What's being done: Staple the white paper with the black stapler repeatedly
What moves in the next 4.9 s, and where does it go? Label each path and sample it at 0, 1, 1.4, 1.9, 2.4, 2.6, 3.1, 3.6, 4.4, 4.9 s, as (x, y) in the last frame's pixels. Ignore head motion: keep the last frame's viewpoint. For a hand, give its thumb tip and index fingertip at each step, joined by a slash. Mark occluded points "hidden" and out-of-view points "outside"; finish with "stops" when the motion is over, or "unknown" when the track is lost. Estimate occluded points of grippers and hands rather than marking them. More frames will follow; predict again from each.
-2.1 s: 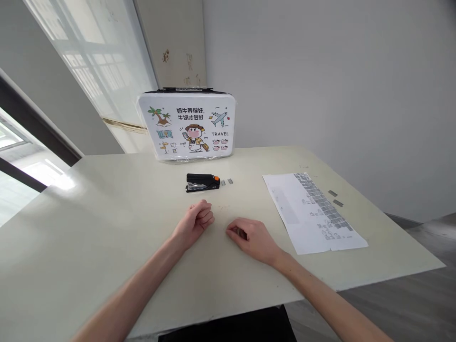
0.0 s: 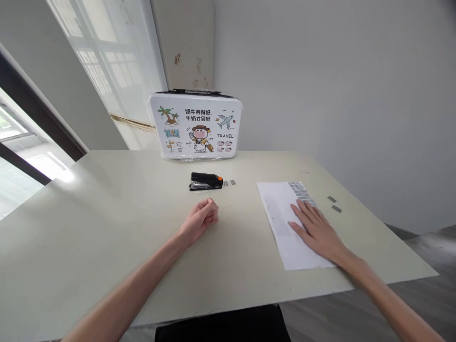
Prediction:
white printed paper: (294, 222) (216, 250) (208, 246) (202, 237) (205, 235) stops
black stapler: (206, 181) (205, 182) (237, 190) (280, 225) stops
strip of staples: (225, 183) (225, 183) (225, 183) (225, 183) (225, 183) (225, 183) (225, 183) (233, 193) (251, 213) (253, 223)
left hand: (219, 207)/(208, 213) (219, 219)/(215, 216) (215, 216)/(212, 214) (209, 210)/(205, 209) (252, 225)/(249, 222) (267, 231)/(262, 223) (252, 233)/(248, 224) (228, 179)/(225, 181) (250, 214)/(252, 214) (254, 223)/(254, 224)
right hand: (292, 226)/(292, 205) (208, 186)/(205, 175) (240, 194)/(241, 186) (286, 228)/(281, 221) (297, 208)/(286, 209) (297, 208)/(286, 208) (294, 212)/(282, 217) stops

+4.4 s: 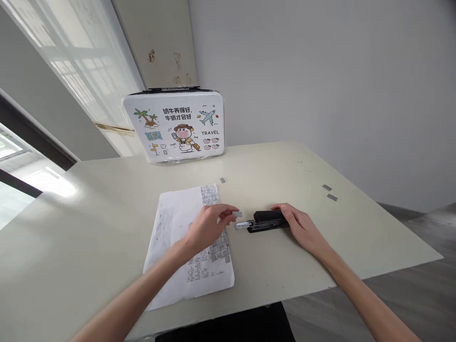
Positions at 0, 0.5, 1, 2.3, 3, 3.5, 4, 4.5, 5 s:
white printed paper: (190, 241) (190, 241) (190, 241) (190, 241) (190, 241) (184, 253) (194, 250) (207, 234) (209, 233)
black stapler: (270, 220) (270, 221) (269, 221) (271, 220) (269, 225) (260, 236) (255, 239) stops
strip of staples: (237, 214) (240, 224) (240, 224) (242, 225) hidden hidden hidden hidden hidden
left hand: (236, 215)/(240, 214) (240, 224)/(242, 224) (241, 226)/(241, 225) (239, 231)/(240, 226) (253, 236)/(248, 221) (207, 334)/(213, 273) (198, 291)/(235, 267) (211, 272)/(250, 256) (220, 268)/(253, 255)
right hand: (283, 206)/(271, 213) (282, 207)/(270, 212) (283, 206)/(271, 212) (286, 205)/(274, 210) (280, 212)/(268, 211) (268, 225)/(264, 232) (245, 205)/(239, 216) (234, 213)/(229, 215) (234, 214)/(229, 214)

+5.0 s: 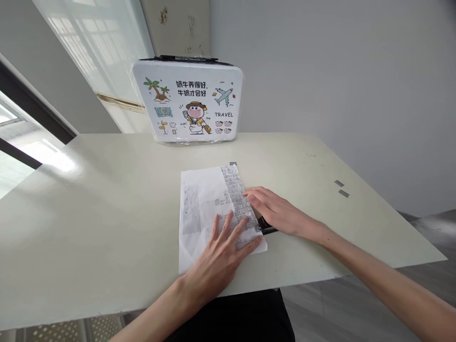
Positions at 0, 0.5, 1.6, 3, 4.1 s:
white printed paper: (219, 215) (221, 214) (220, 214) (295, 206) (305, 204)
black stapler: (269, 226) (265, 226) (277, 221) (323, 205) (233, 189)
left hand: (228, 250)/(263, 240) (228, 249)/(264, 238) (231, 249)/(263, 238) (288, 237)/(282, 208) (199, 176)/(202, 182)
right hand: (249, 197)/(240, 198) (245, 201)/(240, 198) (242, 203)/(236, 193) (319, 209)/(322, 202) (247, 173)/(238, 179)

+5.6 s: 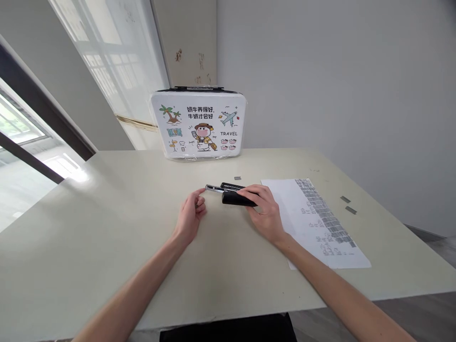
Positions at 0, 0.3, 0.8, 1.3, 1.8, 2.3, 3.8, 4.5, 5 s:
black stapler: (238, 195) (238, 197) (229, 187) (219, 179) stops
strip of staples: (210, 187) (206, 195) (200, 208) (202, 210) (239, 196) (343, 198) stops
left hand: (201, 193)/(204, 190) (220, 205)/(222, 190) (204, 192)/(208, 195) (196, 191)/(209, 192) (202, 190)/(217, 194) (207, 191)/(216, 196) (216, 196)/(213, 205) stops
right hand: (249, 201)/(236, 193) (242, 202)/(234, 194) (230, 191)/(227, 181) (210, 200)/(209, 193) (238, 198)/(238, 198) (341, 201)/(343, 204) (233, 217)/(232, 227) (233, 218)/(233, 228) (240, 218)/(238, 224)

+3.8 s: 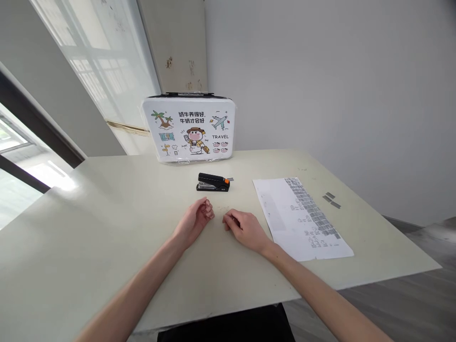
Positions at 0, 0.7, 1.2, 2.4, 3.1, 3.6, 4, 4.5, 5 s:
white printed paper: (299, 217) (299, 217) (299, 217) (218, 262) (205, 262) (194, 252) (196, 246) stops
black stapler: (213, 182) (213, 182) (213, 182) (213, 182) (219, 181) (279, 222) stops
left hand: (209, 198)/(206, 207) (210, 198)/(207, 207) (209, 198)/(207, 207) (226, 222)/(230, 211) (229, 236)/(225, 209) (218, 227)/(217, 202) (221, 225)/(221, 198) (266, 231)/(264, 223) (249, 226)/(244, 215)
right hand: (226, 218)/(226, 228) (226, 218)/(227, 228) (233, 218)/(231, 224) (226, 241)/(226, 216) (223, 183)/(222, 177) (284, 224)/(280, 218) (296, 215)/(284, 213) (299, 213)/(289, 211) (283, 226)/(282, 214)

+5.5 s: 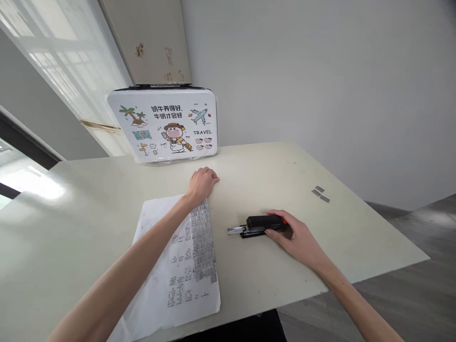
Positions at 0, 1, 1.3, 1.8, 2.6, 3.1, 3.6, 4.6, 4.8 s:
white printed paper: (172, 261) (172, 261) (172, 261) (172, 261) (172, 261) (172, 261) (173, 260) (193, 242) (195, 240)
black stapler: (264, 225) (265, 227) (266, 227) (265, 227) (266, 228) (267, 228) (260, 243) (236, 261) (238, 259)
strip of staples: (220, 192) (234, 230) (234, 229) (234, 231) (236, 234) hidden hidden hidden hidden
left hand: (218, 179)/(217, 180) (234, 232)/(236, 229) (235, 231)/(237, 228) (234, 233)/(237, 230) (233, 236)/(234, 235) (252, 230)/(244, 227) (190, 295)/(201, 262) (192, 291)/(229, 279) (199, 288)/(236, 277)
right hand: (267, 228)/(266, 215) (268, 228)/(266, 215) (268, 228)/(266, 215) (268, 227)/(267, 216) (271, 227)/(268, 218) (271, 228)/(268, 221) (265, 240)/(264, 236) (221, 230)/(217, 224) (221, 230)/(218, 221)

